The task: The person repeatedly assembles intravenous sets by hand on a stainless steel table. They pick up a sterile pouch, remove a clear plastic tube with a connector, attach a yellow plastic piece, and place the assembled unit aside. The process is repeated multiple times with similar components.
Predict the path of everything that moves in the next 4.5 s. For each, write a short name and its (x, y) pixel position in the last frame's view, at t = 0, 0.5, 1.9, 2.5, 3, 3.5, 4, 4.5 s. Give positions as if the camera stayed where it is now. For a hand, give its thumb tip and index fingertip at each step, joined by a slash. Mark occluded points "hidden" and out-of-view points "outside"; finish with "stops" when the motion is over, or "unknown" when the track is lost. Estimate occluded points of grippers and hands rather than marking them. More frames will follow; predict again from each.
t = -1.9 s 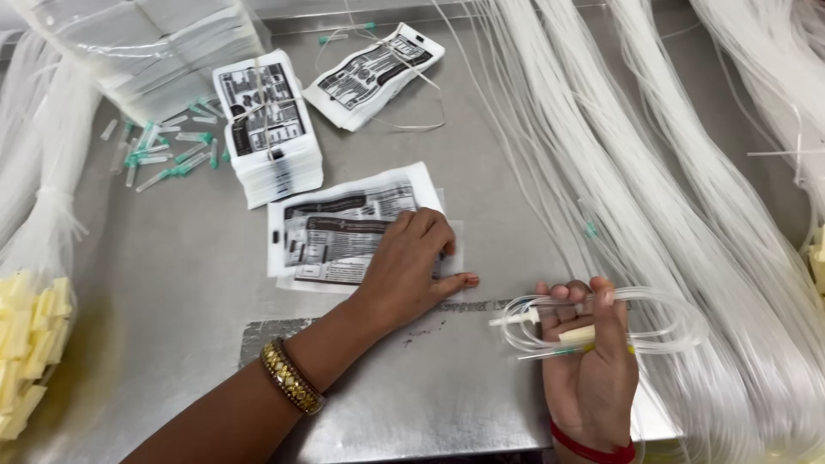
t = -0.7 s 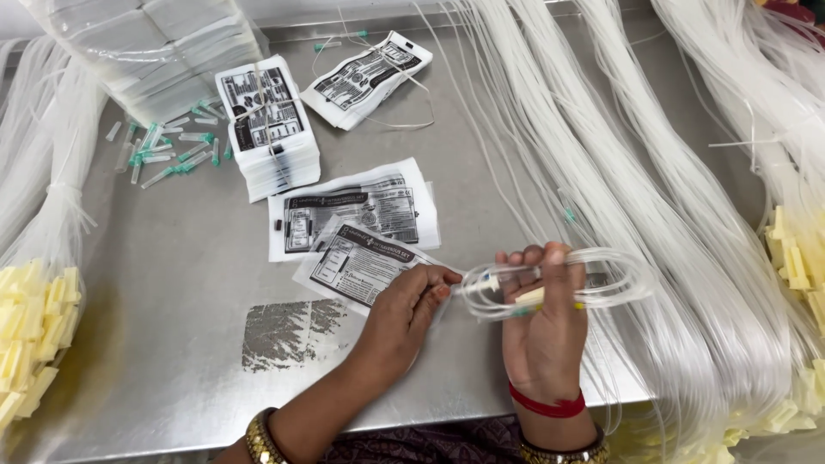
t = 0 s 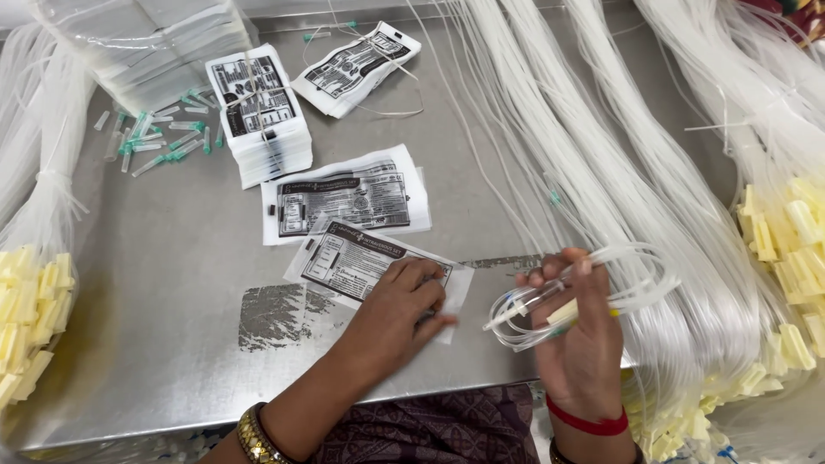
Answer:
clear IV tubing set: (583, 296) (596, 303) (505, 318) (509, 335) (540, 300) (522, 308) (497, 339) (488, 319)
printed plastic pouch: (376, 277) (377, 271) (380, 284) (379, 289) (379, 290) (373, 299) (372, 340) (360, 348)
left hand: (454, 323)/(436, 308) (448, 309)/(435, 303) (439, 310)/(436, 309) (420, 296)/(421, 299) (441, 318)/(437, 317) (440, 314)/(440, 316) (444, 324)/(439, 323) (426, 322)/(432, 327)
right hand: (586, 261)/(563, 255) (607, 268)/(578, 256) (472, 301)/(479, 299) (477, 322)/(488, 318) (525, 271)/(524, 270) (514, 284)/(490, 270) (506, 320)/(472, 297) (470, 327)/(493, 255)

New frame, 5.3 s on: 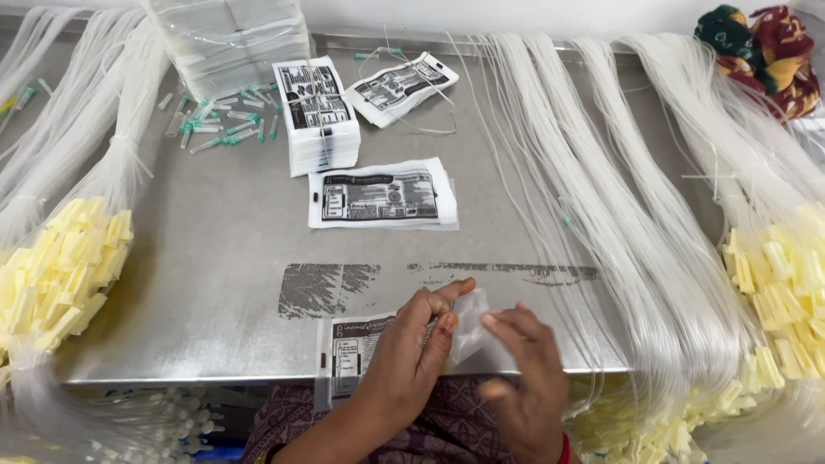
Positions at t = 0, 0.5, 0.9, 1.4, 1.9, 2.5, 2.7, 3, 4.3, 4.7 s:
printed plastic pouch: (393, 351) (349, 416) outside hidden hidden hidden hidden hidden hidden hidden
clear IV tubing set: hidden hidden hidden hidden (440, 433) (396, 361) (426, 393) (390, 429) (384, 389) (397, 360)
left hand: (452, 314)/(453, 325) (416, 372)/(415, 382) outside/(335, 428) outside/(302, 454) outside/(441, 390) (373, 388)/(387, 399) (373, 413)/(377, 435) (363, 376)/(379, 386) (340, 378)/(349, 418) (412, 387)/(403, 344)
right hand: (508, 366)/(497, 318) (412, 427)/(412, 410) (356, 458)/(344, 453) (588, 442)/(585, 430) (484, 422)/(475, 391) outside (498, 346)/(484, 345) (421, 449)/(426, 441) (406, 353)/(408, 353) (431, 320)/(408, 304)

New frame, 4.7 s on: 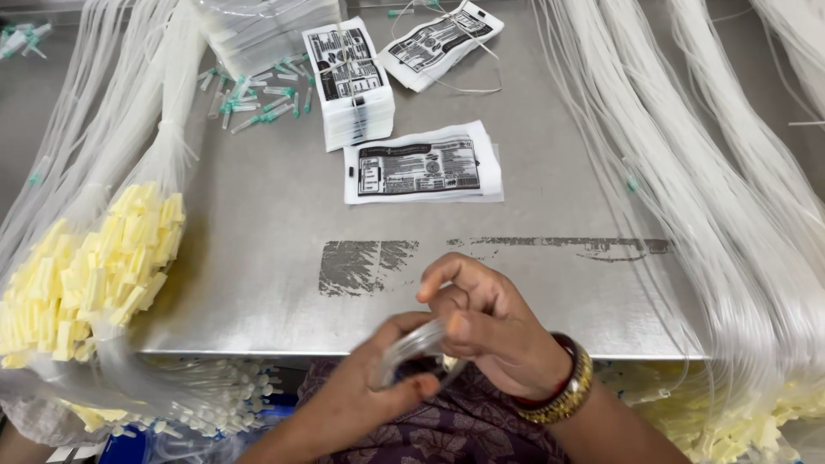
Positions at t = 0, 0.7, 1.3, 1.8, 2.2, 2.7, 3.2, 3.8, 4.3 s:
loose stack of printed pouches: (423, 165) (423, 165) (418, 233) stops
clear IV tubing set: (419, 354) (667, 262) (621, 268) (616, 269) (594, 252) (569, 265) (541, 279) (525, 298) (507, 306)
printed plastic pouch: hidden hidden (411, 263) (404, 263) (408, 266) (408, 274) (407, 305) (411, 340) (401, 336)
left hand: (437, 381)/(430, 332) (508, 235)/(510, 231) (457, 288)/(451, 224) (494, 278)/(469, 272) (479, 283)/(478, 271) (486, 289)/(486, 278) (487, 301)/(489, 275) (485, 312)/(484, 294) (485, 317)/(471, 314)
right hand: (448, 316)/(425, 296) (659, 243)/(632, 250) (611, 250)/(596, 240) (615, 252)/(599, 238) (587, 233)/(580, 225) (539, 245)/(522, 239) (507, 295)/(542, 225) (570, 257)/(558, 236) (580, 271)/(563, 238)

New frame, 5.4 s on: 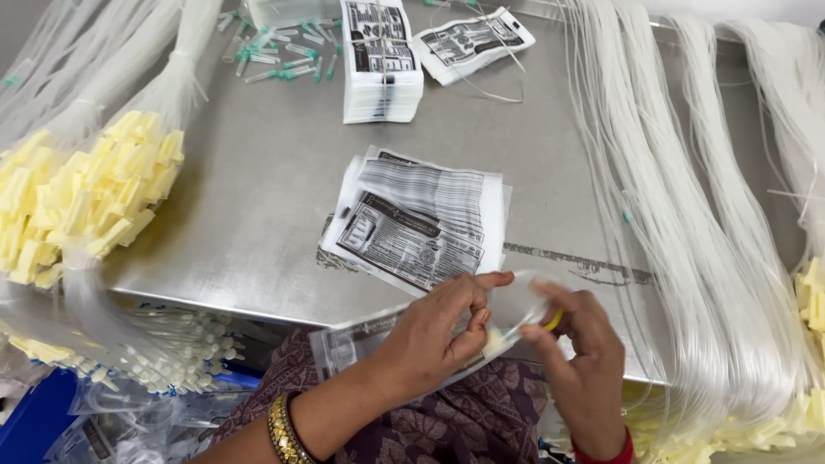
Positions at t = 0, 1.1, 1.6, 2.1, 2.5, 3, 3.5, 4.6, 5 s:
printed plastic pouch: (410, 345) (378, 391) hidden hidden hidden hidden hidden hidden hidden
clear IV tubing set: hidden hidden hidden hidden (424, 329) (395, 348) (251, 358) (406, 335) (431, 389)
left hand: (486, 321)/(478, 314) (400, 410)/(394, 373) (266, 415)/(262, 385) (444, 409)/(476, 360) (264, 381)/(292, 393) (303, 378)/(314, 369) (159, 355)/(189, 365) (352, 331)/(375, 365) (378, 370)/(378, 404)
right hand: (525, 326)/(538, 290) (407, 405)/(404, 388) (620, 388)/(619, 378) unknown

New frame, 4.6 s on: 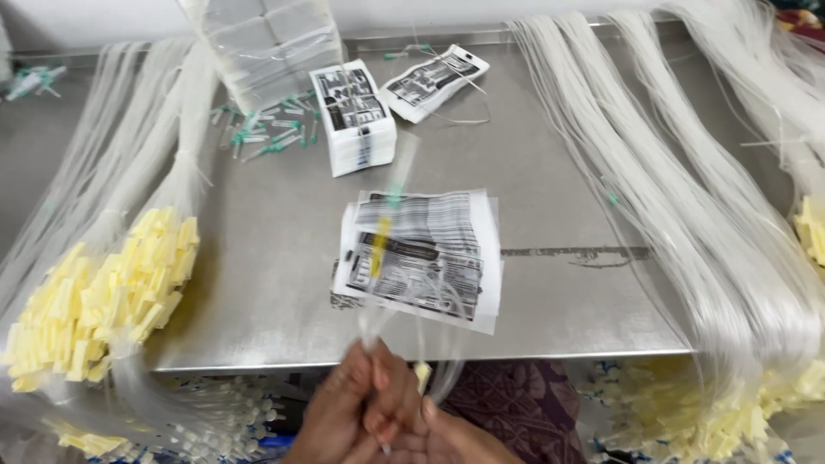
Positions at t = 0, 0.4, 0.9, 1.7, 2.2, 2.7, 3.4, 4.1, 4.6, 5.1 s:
clear IV tubing set: (406, 354) (436, 401) (442, 380) (521, 339) (579, 273) (558, 272) (519, 293) (479, 309) hidden hidden
printed plastic pouch: (415, 277) (415, 277) (415, 277) (415, 277) (400, 267) (407, 267) (404, 275) (412, 308) (336, 373) hidden
left hand: (348, 354)/(374, 382) (383, 390)/(389, 423) (434, 388)/(441, 356) (488, 378)/(493, 383) (478, 294)/(458, 286) (471, 287)/(475, 282) (483, 299)/(485, 280) (480, 303)/(478, 306) (379, 419)/(385, 385) (368, 426)/(374, 404)
right hand: (434, 398)/(396, 415) (453, 398)/(450, 298) (452, 321)/(425, 326) (521, 315)/(503, 327) (594, 251)/(583, 248) (568, 247)/(558, 246) (520, 272)/(498, 257) (523, 330)/(536, 298) (474, 398)/(469, 392) (678, 403)/(666, 391)

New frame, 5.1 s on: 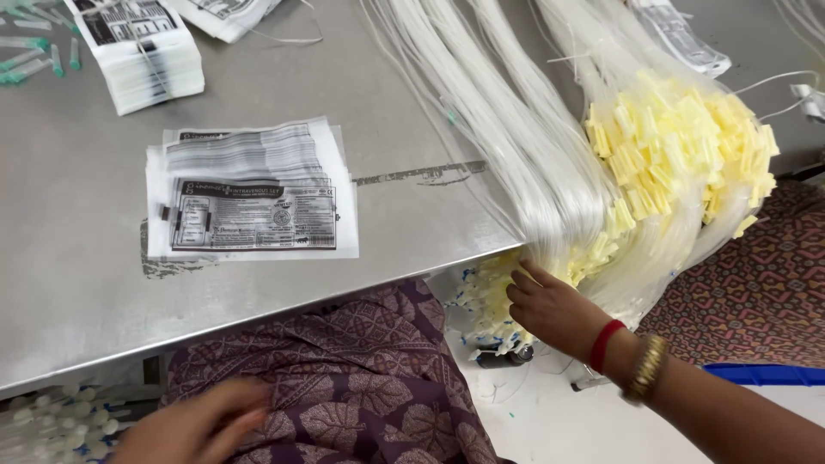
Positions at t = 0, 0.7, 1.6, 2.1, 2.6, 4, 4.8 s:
clear IV tubing set: hidden (410, 173) (361, 303) (292, 259) (287, 352) (306, 354) (357, 288)
left hand: (255, 427)/(258, 400) (298, 366)/(323, 373) (327, 319)/(340, 334) (119, 362)/(142, 366) (183, 407)/(188, 412) (279, 355)/(293, 390) (368, 320)/(381, 280)
right hand: (537, 311)/(528, 303) (510, 129)/(497, 106) (385, 294)/(368, 278) (461, 261)/(447, 249) (453, 246)/(445, 247) (319, 318)/(317, 307) (362, 273)/(342, 204)

